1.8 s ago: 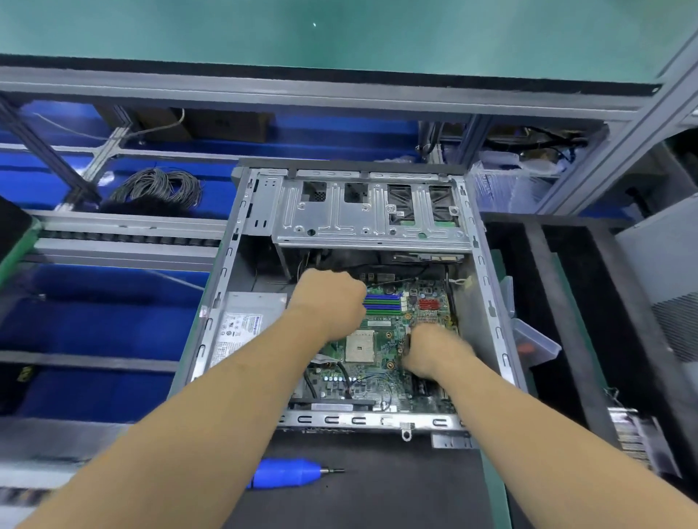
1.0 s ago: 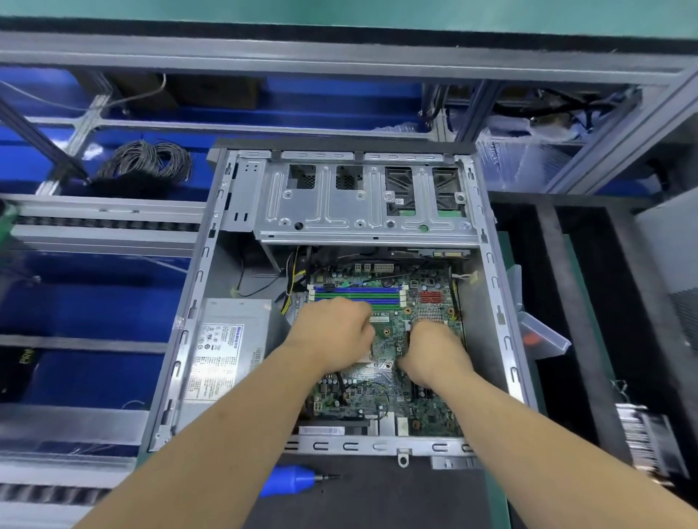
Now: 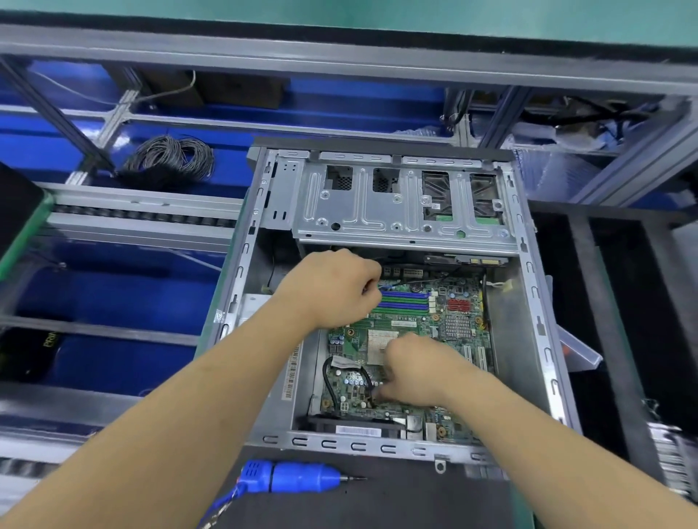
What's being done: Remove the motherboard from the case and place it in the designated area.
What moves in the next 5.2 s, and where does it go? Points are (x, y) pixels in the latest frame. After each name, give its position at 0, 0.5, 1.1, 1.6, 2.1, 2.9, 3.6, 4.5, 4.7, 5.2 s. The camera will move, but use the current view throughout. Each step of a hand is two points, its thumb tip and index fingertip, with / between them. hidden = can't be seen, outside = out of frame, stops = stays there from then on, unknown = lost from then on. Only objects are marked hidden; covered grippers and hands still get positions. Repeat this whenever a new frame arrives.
left hand: (373, 282)/(362, 290) (371, 285)/(360, 294) (369, 282)/(359, 291) (358, 265)/(353, 277) (350, 255)/(348, 268) (351, 259)/(347, 272) (355, 261)/(349, 274) stops
right hand: (374, 392)/(406, 385) (428, 427)/(445, 427) (425, 428)/(439, 428) (412, 416)/(427, 421) (388, 415)/(422, 400) (377, 413)/(417, 402) (374, 413)/(409, 402) (375, 405)/(418, 396) (358, 361)/(385, 371) (353, 369)/(346, 356)

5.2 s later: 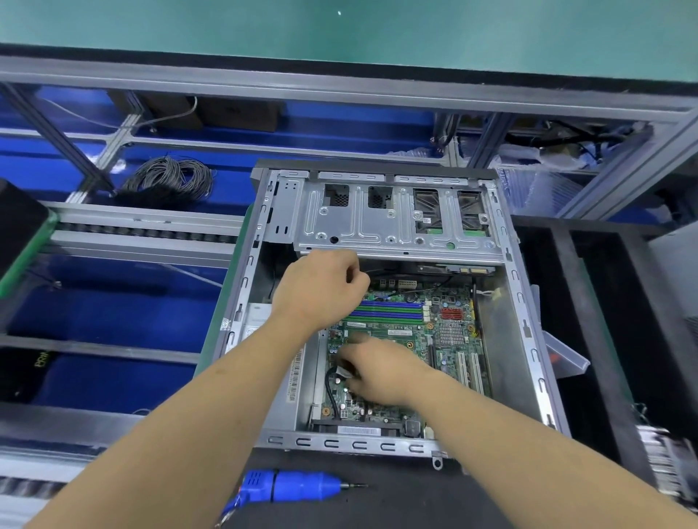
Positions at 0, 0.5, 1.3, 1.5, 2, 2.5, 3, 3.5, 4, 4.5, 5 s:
left hand: (354, 273)/(348, 284) (355, 277)/(344, 288) (353, 279)/(343, 290) (352, 280)/(341, 292) (351, 279)/(341, 292) (350, 281)/(342, 292) (351, 278)/(343, 290) (351, 277)/(340, 289) (349, 276)/(337, 290) (346, 275)/(334, 288) (344, 275)/(331, 289)
right hand: (352, 377)/(345, 364) (348, 372)/(339, 362) (353, 351)/(358, 354) (323, 355)/(331, 357) (371, 339)/(372, 343) (437, 333)/(439, 319) (423, 331)/(456, 306) (437, 322)/(462, 313) (431, 324)/(457, 309) (433, 323)/(454, 315) (444, 308)/(443, 309)

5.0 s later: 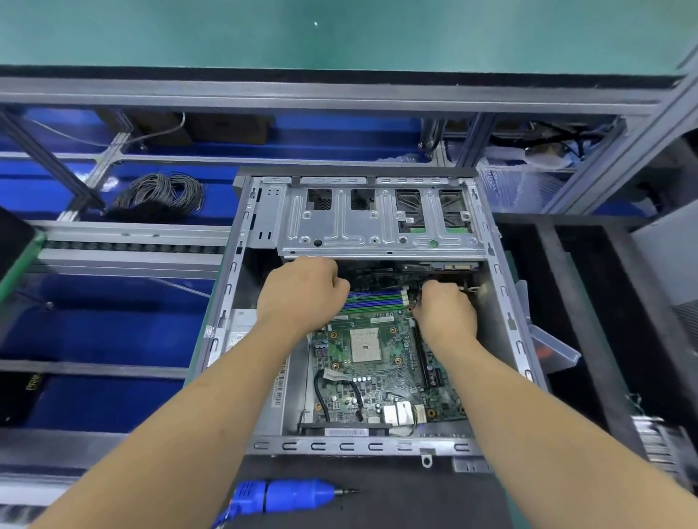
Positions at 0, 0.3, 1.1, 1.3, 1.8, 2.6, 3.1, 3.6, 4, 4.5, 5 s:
green motherboard: (387, 345) (387, 346) (387, 347) (388, 342) (383, 315) (384, 328) (378, 329) (377, 320) (381, 341) (391, 327) (374, 327)
left hand: (329, 277)/(317, 292) (332, 276)/(319, 291) (316, 293)/(310, 304) (320, 292)/(321, 296) (321, 296)/(323, 306) (341, 338)/(345, 342) (333, 358)/(318, 363) (276, 299)/(295, 292) (344, 343)/(333, 312) (351, 330)/(358, 313) (322, 318)/(327, 312)
right hand: (432, 306)/(432, 308) (394, 370)/(414, 377) (412, 383)/(403, 390) (419, 385)/(417, 387) (401, 358)/(408, 345) (405, 341)/(399, 318) (401, 338)/(396, 318) (396, 328)/(393, 318) (394, 328)/(390, 324) (397, 324)/(394, 299) (372, 306)/(359, 306)

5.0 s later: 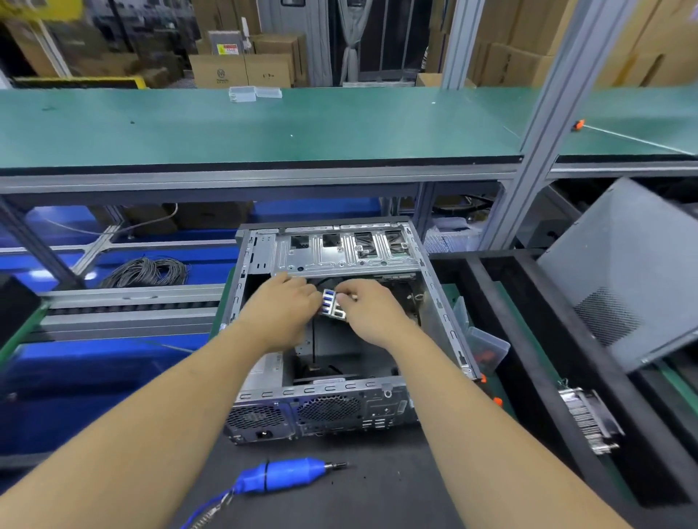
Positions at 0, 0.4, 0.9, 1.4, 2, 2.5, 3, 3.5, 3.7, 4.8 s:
green motherboard: (344, 308) (362, 320) (394, 255) (398, 222) (441, 251) (530, 240) (598, 257) (558, 288) (549, 291) (558, 300)
left hand: (307, 314)/(311, 311) (308, 291)/(322, 267) (302, 218)/(281, 213) (313, 213)/(347, 227) (364, 243)/(363, 247) (480, 233)/(465, 237) (512, 280)/(514, 291) (543, 265)/(532, 261) (524, 269)/(515, 265) (503, 299)/(500, 300)
right hand: (341, 295)/(333, 299) (321, 284)/(355, 296) (357, 170)/(385, 201) (382, 292)/(403, 270) (562, 237)/(542, 257) (634, 205)/(626, 222) (633, 218)/(678, 225) (580, 261)/(603, 268) (566, 268)/(589, 273) (522, 326)/(524, 333)

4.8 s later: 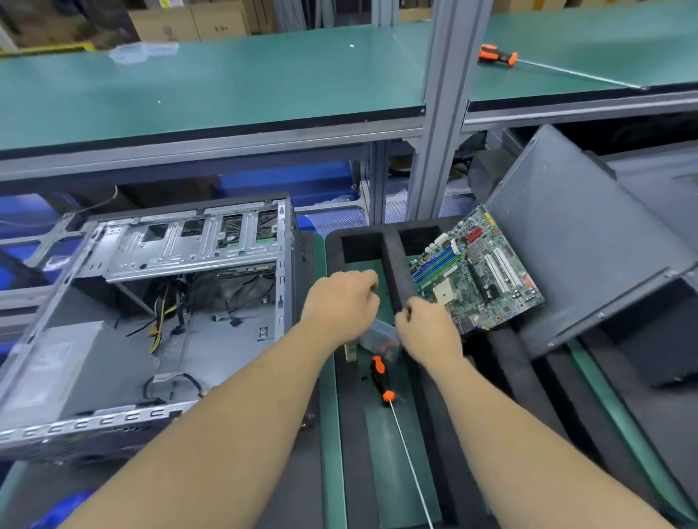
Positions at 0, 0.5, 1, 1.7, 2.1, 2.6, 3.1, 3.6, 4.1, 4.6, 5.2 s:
blue electric screwdriver: (95, 507) (95, 507) (95, 507) (100, 503) (123, 506) outside outside outside outside outside outside
long orange-handled screwdriver: (388, 395) (387, 386) (379, 381) (170, 527) outside outside outside outside outside outside outside
left hand: (368, 288)/(372, 288) (333, 293)/(333, 301) (333, 377)/(332, 378) (79, 518)/(99, 483) (135, 508)/(131, 477) outside outside outside outside outside outside
right hand: (407, 313)/(411, 321) (387, 391)/(387, 377) (362, 377)/(384, 369) (181, 518)/(180, 509) outside outside outside outside outside outside outside

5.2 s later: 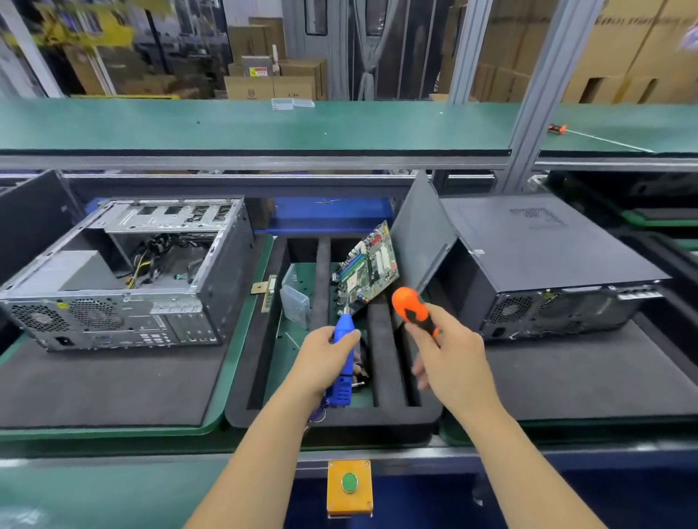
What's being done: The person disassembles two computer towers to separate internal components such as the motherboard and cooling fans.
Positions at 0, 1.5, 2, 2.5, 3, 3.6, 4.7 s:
blue electric screwdriver: (341, 354) (418, 357) (463, 364) (388, 431) hidden hidden hidden
long orange-handled screwdriver: (430, 326) (488, 329) (548, 267) (564, 270) (564, 273) (623, 256) (633, 342)
left hand: (356, 334)/(352, 348) (430, 365)/(419, 358) (475, 370)/(462, 358) (485, 369)/(485, 364) (531, 346)/(517, 349) (532, 270)/(518, 259) (533, 271)/(516, 262)
right hand: (412, 326)/(403, 311) (473, 329)/(476, 333) (539, 271)/(549, 278) (562, 276)/(561, 277) (559, 279)/(559, 278) (619, 264)/(622, 268) (621, 304)/(614, 298)

